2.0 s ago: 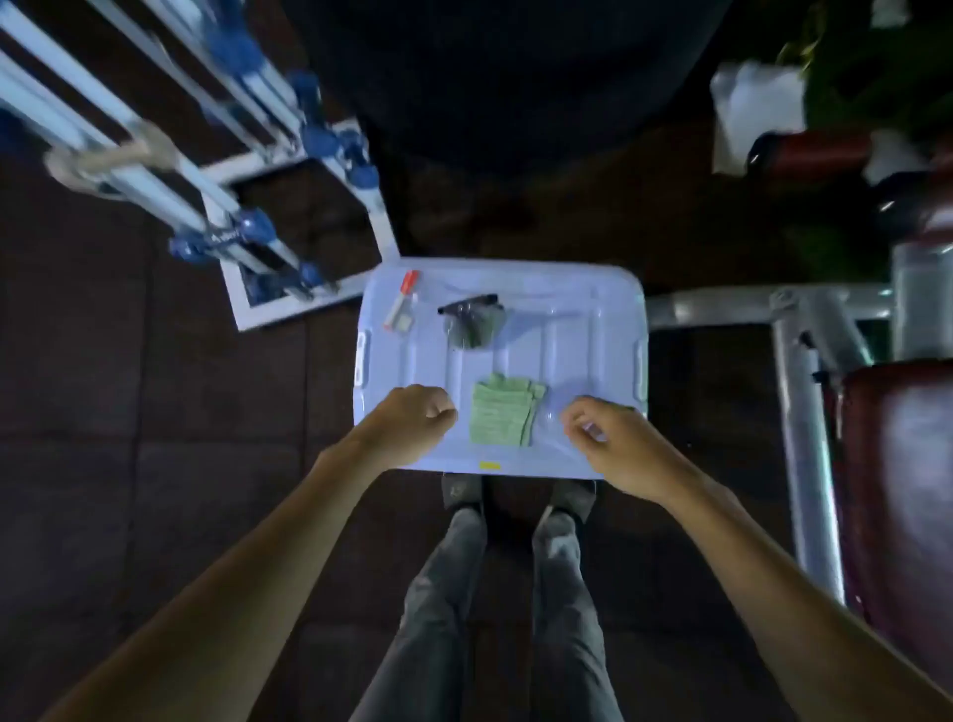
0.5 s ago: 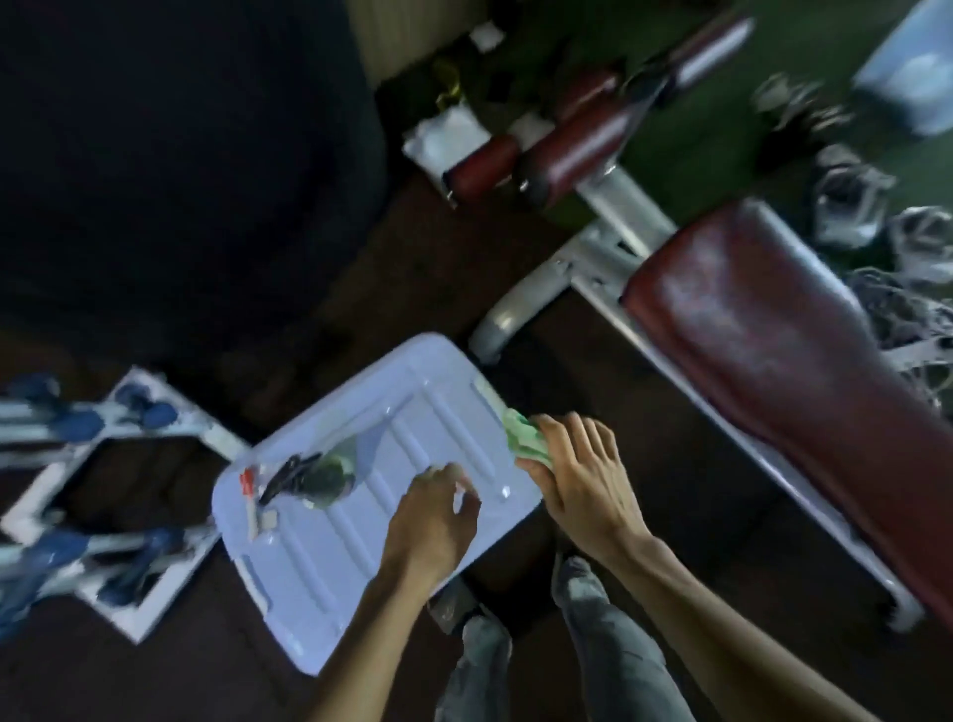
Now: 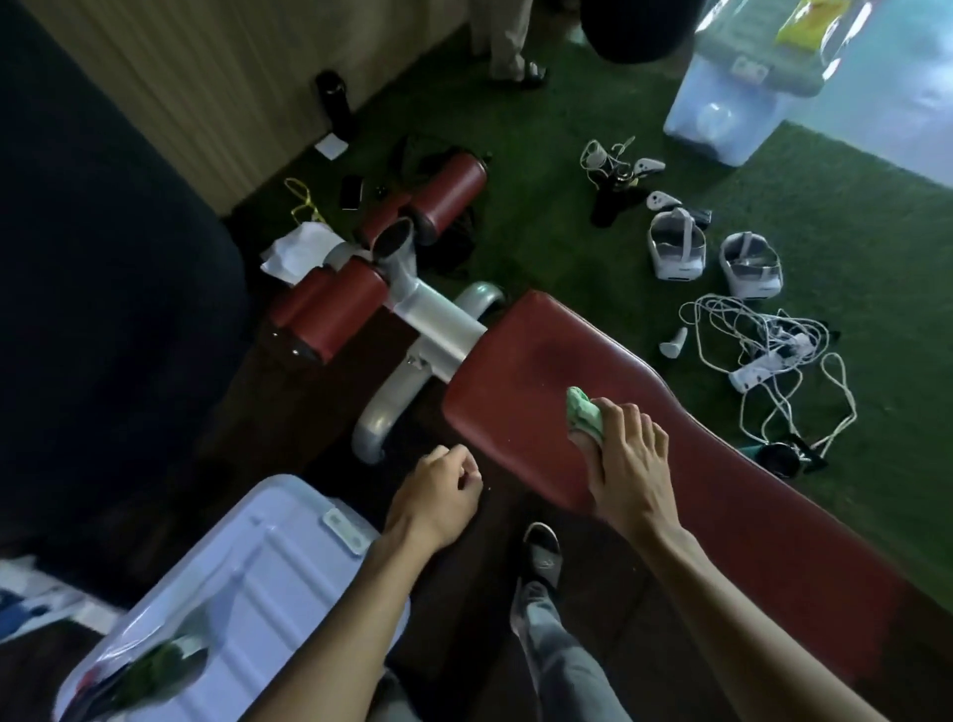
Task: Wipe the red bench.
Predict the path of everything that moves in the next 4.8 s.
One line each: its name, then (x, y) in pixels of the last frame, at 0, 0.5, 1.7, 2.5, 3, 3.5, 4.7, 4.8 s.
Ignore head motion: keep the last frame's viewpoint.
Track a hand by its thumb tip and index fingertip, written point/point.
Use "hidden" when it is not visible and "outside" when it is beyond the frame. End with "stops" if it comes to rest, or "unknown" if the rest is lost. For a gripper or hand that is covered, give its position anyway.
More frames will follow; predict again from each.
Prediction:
green rag: (585, 417) (571, 376) (521, 393) (578, 363) (589, 359) (609, 382) (756, 504) (720, 457)
left hand: (475, 473)/(474, 480) (514, 343)/(518, 315) (512, 341)/(514, 311) (514, 353)/(513, 322) (515, 354)/(514, 323) (515, 356)/(514, 324) (640, 433)/(641, 397) (640, 435)/(646, 398)
right hand: (578, 428)/(598, 406) (546, 386)/(556, 355) (494, 395)/(510, 369) (554, 364)/(576, 341) (564, 345)/(598, 332) (587, 370)/(618, 355) (740, 481)/(774, 478) (701, 441)/(729, 427)

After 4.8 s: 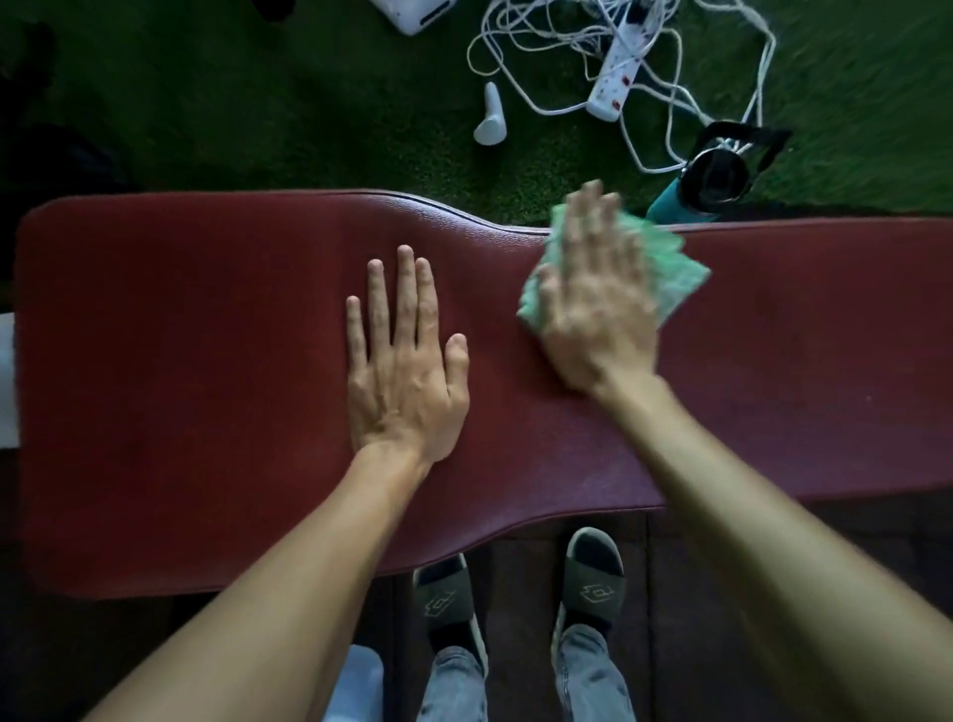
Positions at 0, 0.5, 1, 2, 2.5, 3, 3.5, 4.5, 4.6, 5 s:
green rag: (610, 271) (772, 354) (918, 407) (881, 365) (762, 310) (627, 359) (722, 391) (945, 282) (894, 301) (884, 375)
left hand: (453, 338)/(410, 264) (646, 302)/(637, 232) (654, 298)/(646, 224) (619, 344)/(599, 271) (514, 368)/(482, 301) (427, 387)/(403, 320) (585, 392)/(559, 320) (758, 351)/(753, 279) stops
right hand: (562, 267)/(594, 199) (718, 361)/(731, 291) (852, 399)/(880, 336) (829, 347)/(869, 288) (705, 288)/(741, 226) (566, 354)/(594, 280) (671, 377)/(703, 311) (886, 267)/(921, 204) (822, 313)/(843, 239) (826, 396)/(843, 323)

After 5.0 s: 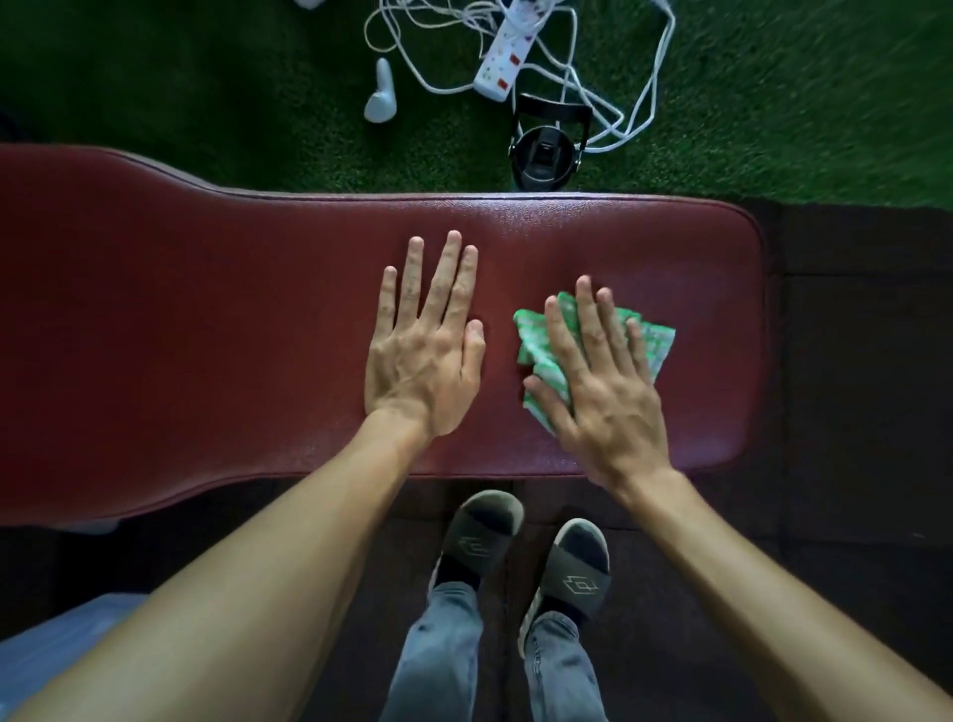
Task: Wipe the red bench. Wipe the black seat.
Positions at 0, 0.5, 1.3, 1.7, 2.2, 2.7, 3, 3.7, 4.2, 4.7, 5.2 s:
green rag: (590, 353) outside hidden hidden hidden outside outside outside outside outside outside
left hand: (471, 325)/(458, 250) (697, 439)/(703, 326) unknown
right hand: (531, 371)/(560, 299) outside/(952, 479) unknown

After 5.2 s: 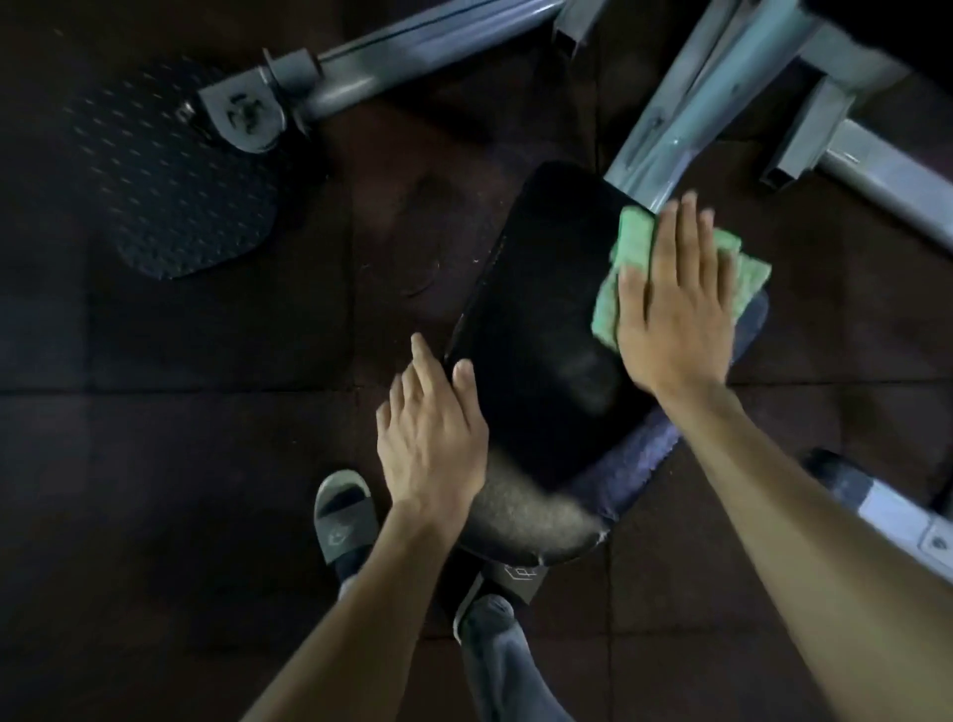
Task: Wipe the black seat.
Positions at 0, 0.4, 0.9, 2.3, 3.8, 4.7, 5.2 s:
green rag: (675, 277) (669, 378) (698, 328) hidden hidden outside outside
left hand: (464, 364)/(415, 335) (479, 371)/(447, 311) (484, 376)/(464, 312) unknown
right hand: (634, 265)/(674, 208) (627, 374)/(655, 311) (665, 309)/(713, 258) unknown

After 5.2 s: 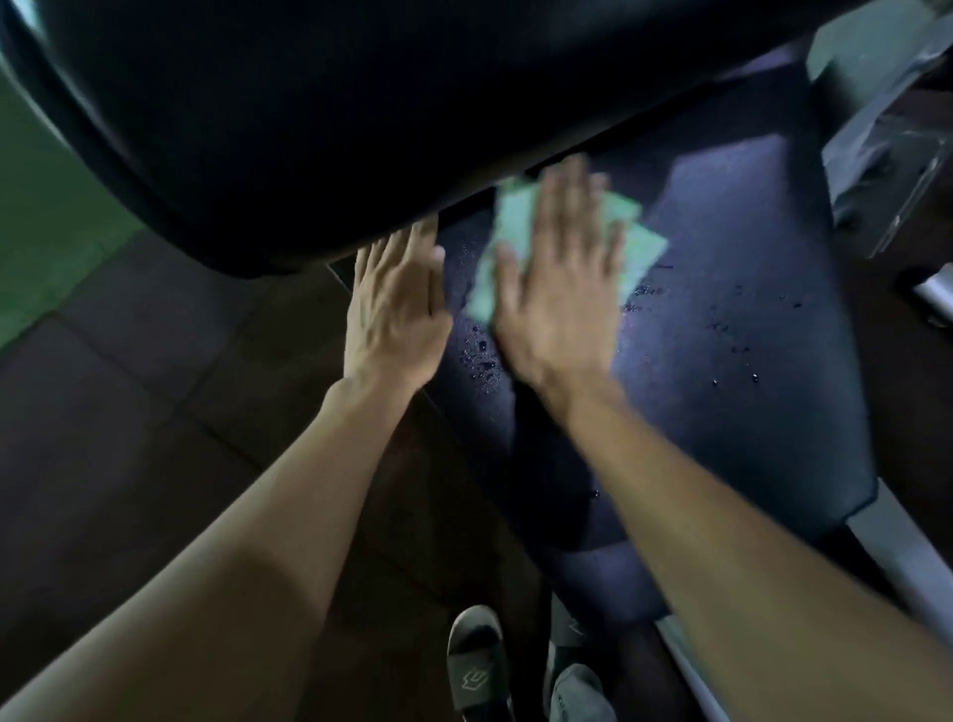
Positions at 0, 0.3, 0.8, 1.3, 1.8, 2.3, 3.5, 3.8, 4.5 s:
green rag: (561, 253) (583, 328) (619, 258) (740, 393) (805, 326) (773, 187) (707, 516) (690, 391) (700, 173)
left hand: (432, 249)/(421, 193) (416, 268)/(417, 208) (402, 269)/(408, 255) (595, 311)/(615, 238) (639, 268)/(661, 188) (625, 268)/(592, 164) (635, 271)/(631, 183) (630, 272)/(621, 186) (532, 340)/(474, 269)
right hand: (515, 240)/(567, 174) (545, 317)/(599, 262) (584, 234)/(654, 198) (746, 356)/(813, 368) (798, 296)/(868, 291) (751, 159)/(805, 117) (712, 488)/(774, 489) (668, 363)/(725, 331) (649, 154)/(689, 106)

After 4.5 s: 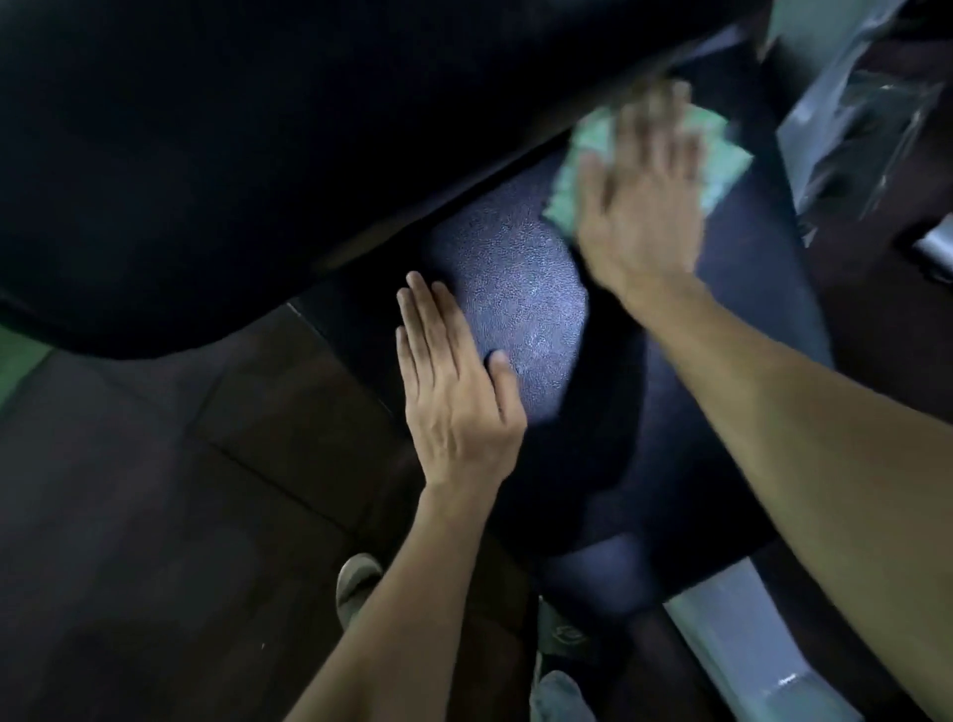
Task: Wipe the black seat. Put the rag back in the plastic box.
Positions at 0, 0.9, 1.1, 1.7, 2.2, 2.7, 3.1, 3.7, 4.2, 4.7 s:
green rag: (646, 168) (669, 277) (505, 306) (487, 390) outside hidden hidden hidden hidden outside
left hand: (492, 353)/(425, 289) (429, 355)/(389, 291) (434, 357)/(392, 295) (369, 400)/(331, 338) outside unknown
right hand: (591, 155)/(630, 99) (631, 266)/(668, 199) (456, 312)/(460, 243) (453, 411)/(439, 353) unknown

